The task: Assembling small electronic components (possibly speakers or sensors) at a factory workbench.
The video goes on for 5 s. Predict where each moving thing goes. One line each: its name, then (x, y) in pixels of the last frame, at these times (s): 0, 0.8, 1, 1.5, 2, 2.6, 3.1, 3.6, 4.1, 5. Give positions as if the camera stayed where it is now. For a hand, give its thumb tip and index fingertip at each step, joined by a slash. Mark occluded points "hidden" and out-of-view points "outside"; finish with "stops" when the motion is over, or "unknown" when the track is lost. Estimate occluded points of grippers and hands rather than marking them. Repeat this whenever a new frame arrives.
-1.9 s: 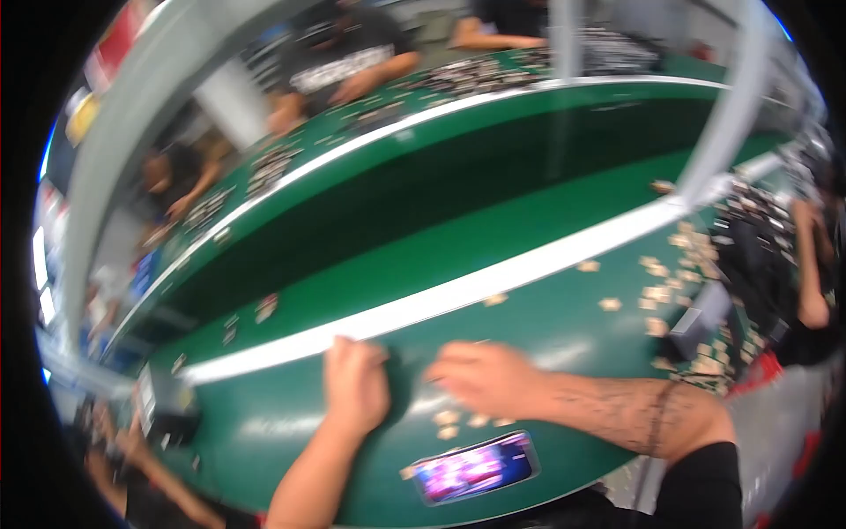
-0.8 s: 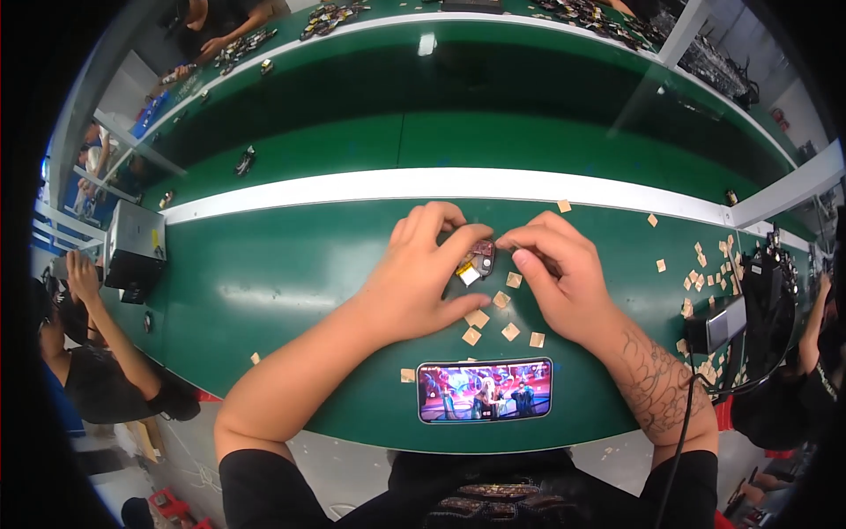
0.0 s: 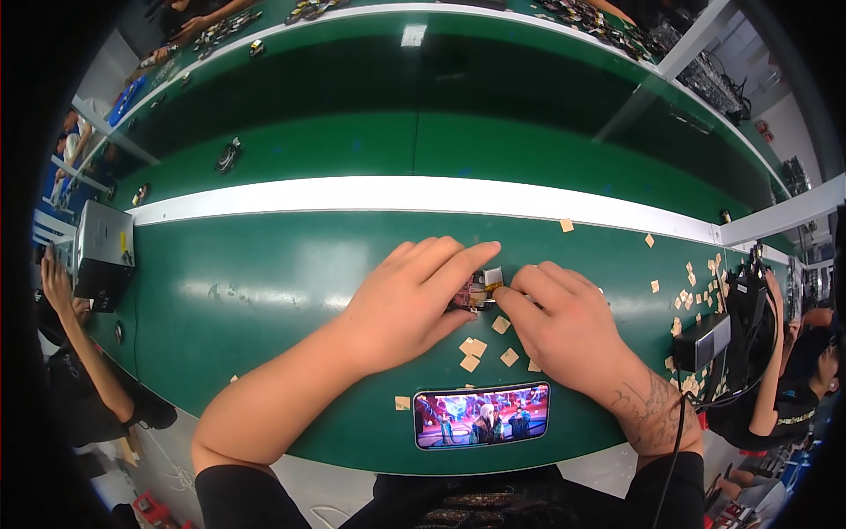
black watch case with circuit board and battery: (476, 290) (492, 302) (501, 293) (494, 281) (487, 295) (493, 299) (526, 296) (546, 300) (483, 142) (483, 142)
black watch case with circuit board and battery: (227, 156) (227, 156) (227, 156) (227, 156) (227, 156) (227, 156) (227, 156) (227, 156) (307, 195) (489, 287)
metal tweezers: (494, 299) (517, 301) (521, 305) (511, 311) (517, 308) (516, 305) (543, 244) (554, 255) (549, 256) (547, 263)
small tan backing paper square: hidden hidden hidden hidden hidden (492, 303) (524, 226) (529, 238) (514, 257) (514, 257)
left hand: (463, 317)/(493, 247) (456, 324)/(481, 266) (455, 328)/(474, 301) (448, 329)/(470, 314) (461, 330)/(467, 303) (462, 328)/(476, 299) (456, 305)/(466, 285) (461, 310)/(464, 291) (362, 152)/(366, 112) (470, 303)/(496, 260)
right hand: (514, 319)/(507, 302) (502, 300)/(495, 281) (505, 304)/(498, 287) (508, 319)/(495, 292) (494, 311)/(489, 290) (498, 305)/(490, 293) (536, 243)/(532, 236) (532, 244)/(532, 243) (534, 249)/(531, 247) (530, 256)/(525, 247)

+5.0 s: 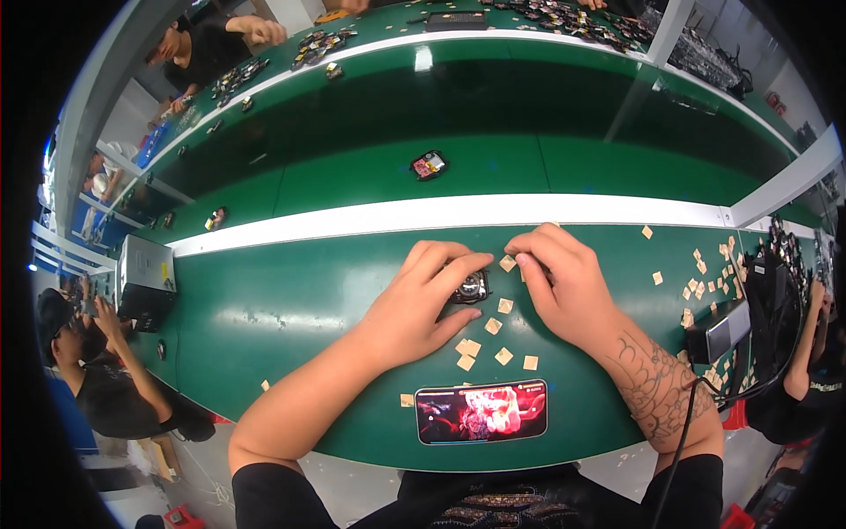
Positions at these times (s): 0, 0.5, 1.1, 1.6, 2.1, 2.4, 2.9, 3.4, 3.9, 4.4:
black watch case with circuit board and battery: (469, 287) (427, 265) (444, 291) (445, 294) (443, 299) (455, 298) (465, 300) (476, 297) (461, 303) (454, 309)
metal tweezers: (537, 264) (541, 261) (527, 259) (496, 300) (506, 300) (502, 306) (514, 300) (518, 297) (506, 310) (518, 307)
left hand: (470, 308)/(488, 266) (425, 248)/(454, 243) (440, 306)/(455, 271) (468, 324)/(484, 259) (467, 325)/(476, 266) (465, 327)/(475, 283) (463, 328)/(472, 294) (460, 331)/(473, 308) (467, 329)/(478, 299) (472, 330)/(480, 290)
right hand: (520, 259)/(514, 251) (525, 256)/(514, 247) (521, 261)/(507, 247) (516, 316)/(500, 299) (505, 306)/(495, 287) (504, 311)/(488, 290) (498, 304)/(488, 285) (509, 301)/(491, 285) (501, 315)/(485, 288) (501, 309)/(487, 293)

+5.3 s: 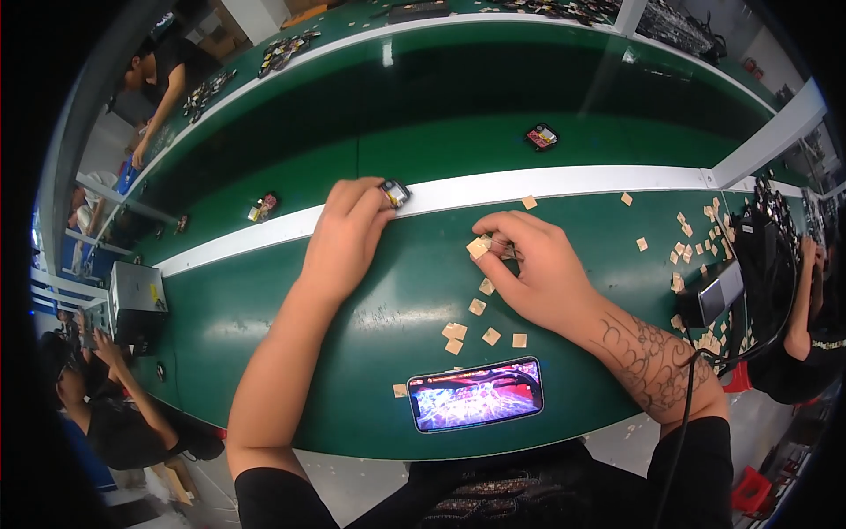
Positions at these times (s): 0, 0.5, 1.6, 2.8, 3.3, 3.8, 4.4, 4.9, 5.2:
black watch case with circuit board and battery: (394, 194) (398, 139) stops
black watch case with circuit board and battery: (263, 206) (263, 206) (434, 267) (453, 285) (439, 285) (448, 292) stops
metal tweezers: (506, 251) (504, 252) (480, 243) hidden (477, 288) (491, 281) (478, 294) (490, 291) (493, 289)
left hand: (389, 212)/(382, 201) (352, 163)/(349, 140) (431, 292)/(457, 252) (451, 311)/(462, 254) (446, 312)/(444, 266) (444, 321)/(447, 297) (446, 318)/(447, 294) (448, 319)/(446, 284) (449, 318)/(445, 283)
right hand: (480, 256)/(482, 233) (483, 256)/(480, 229) (485, 245)/(480, 238) (497, 306)/(482, 286) (484, 294)/(465, 276) stops

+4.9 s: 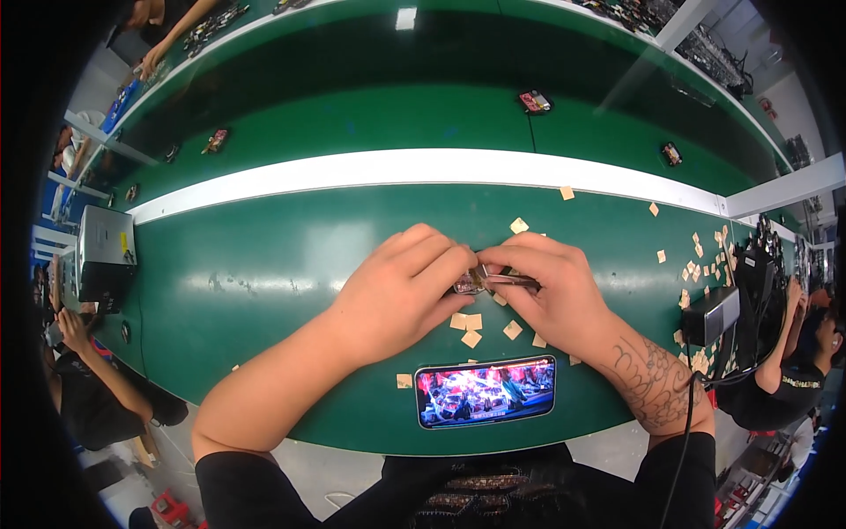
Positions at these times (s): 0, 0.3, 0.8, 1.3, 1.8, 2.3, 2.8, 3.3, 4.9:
black watch case with circuit board and battery: (469, 279) (464, 279) (473, 274) (478, 273) (460, 278) (485, 299) (481, 292) (500, 293) (455, 92)
metal tweezers: (513, 279) (514, 276) (513, 282) (512, 279) (508, 281) (522, 265) (507, 271) (521, 272) (528, 246)
left hand: (461, 303)/(468, 265) (462, 301)/(467, 264) (464, 300)/(474, 285) (463, 295)/(463, 269) (461, 303)/(471, 265) (458, 302)/(474, 279) (458, 296)/(471, 275) (465, 300)/(481, 246) (334, 114)/(340, 84)
right hand: (495, 284)/(483, 256) (498, 283)/(484, 257) (501, 283)/(483, 256) (498, 284)/(483, 262) (491, 278)/(480, 268) (502, 262)/(496, 251) (494, 274)/(489, 256) (494, 276)/(487, 253) (507, 240)/(505, 237)

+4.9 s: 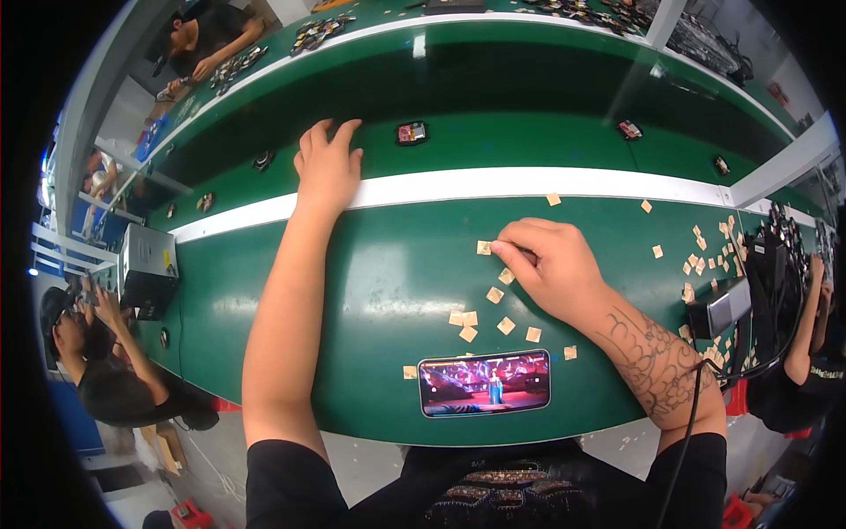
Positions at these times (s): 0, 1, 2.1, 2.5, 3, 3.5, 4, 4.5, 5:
black watch case with circuit board and battery: hidden (459, 218) (417, 251) (419, 256) (423, 248) (437, 252) (448, 260) (445, 267) (444, 271)
metal tweezers: (521, 251) (516, 226) (482, 277) (486, 272) (510, 254) (515, 269) (521, 285) (512, 292) (516, 290)
left hand: (351, 147)/(354, 121) (460, 245)/(481, 208) (453, 295)/(473, 232) (455, 291)/(475, 234) (451, 295)/(464, 236) (457, 301)/(467, 247) (461, 309)/(469, 282) stops
right hand: (501, 247)/(500, 245) (519, 232)/(501, 214) (503, 291)/(484, 270) (506, 288)/(492, 270) (515, 256)/(507, 246) (499, 284)/(486, 264) (492, 278)/(481, 261) (497, 285)/(484, 267) (498, 289)/(487, 269)

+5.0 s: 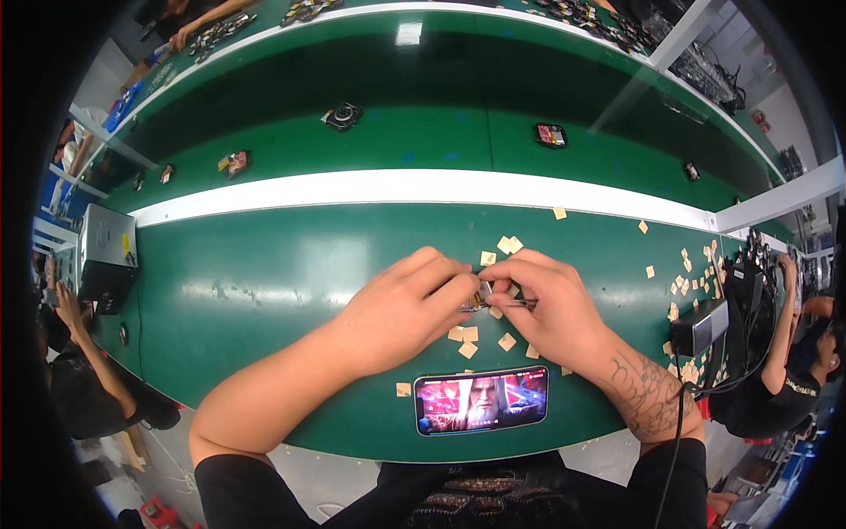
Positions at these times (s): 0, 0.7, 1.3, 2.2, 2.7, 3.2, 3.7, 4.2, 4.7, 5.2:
black watch case with circuit board and battery: (476, 295) (472, 298) (489, 301) (536, 126) stops
black watch case with circuit board and battery: (342, 118) (342, 118) (342, 118) (409, 103) (498, 181) (506, 286) (485, 274) (499, 281) (501, 286) (486, 294)
metal tweezers: (516, 303) (516, 299) (533, 264) (526, 235) (538, 233) (535, 277) (514, 280) (501, 294) (534, 285) (514, 289)
left hand: (461, 316)/(469, 293) (462, 317)/(472, 290) (457, 317)/(472, 296) (406, 119)/(410, 92) (457, 182)/(485, 152) (471, 302)/(472, 267) (474, 304)/(484, 256) (459, 307)/(474, 250) (469, 318)/(478, 293) (470, 311)/(478, 288)
right hand: (496, 301)/(487, 279) (491, 296)/(484, 282) (510, 269)/(508, 255) (524, 236)/(514, 228) (533, 232)/(523, 225) (522, 271)/(515, 261) (516, 287)/(515, 278) (501, 294)/(489, 276) (516, 298)/(501, 278) (498, 292)/(490, 272)

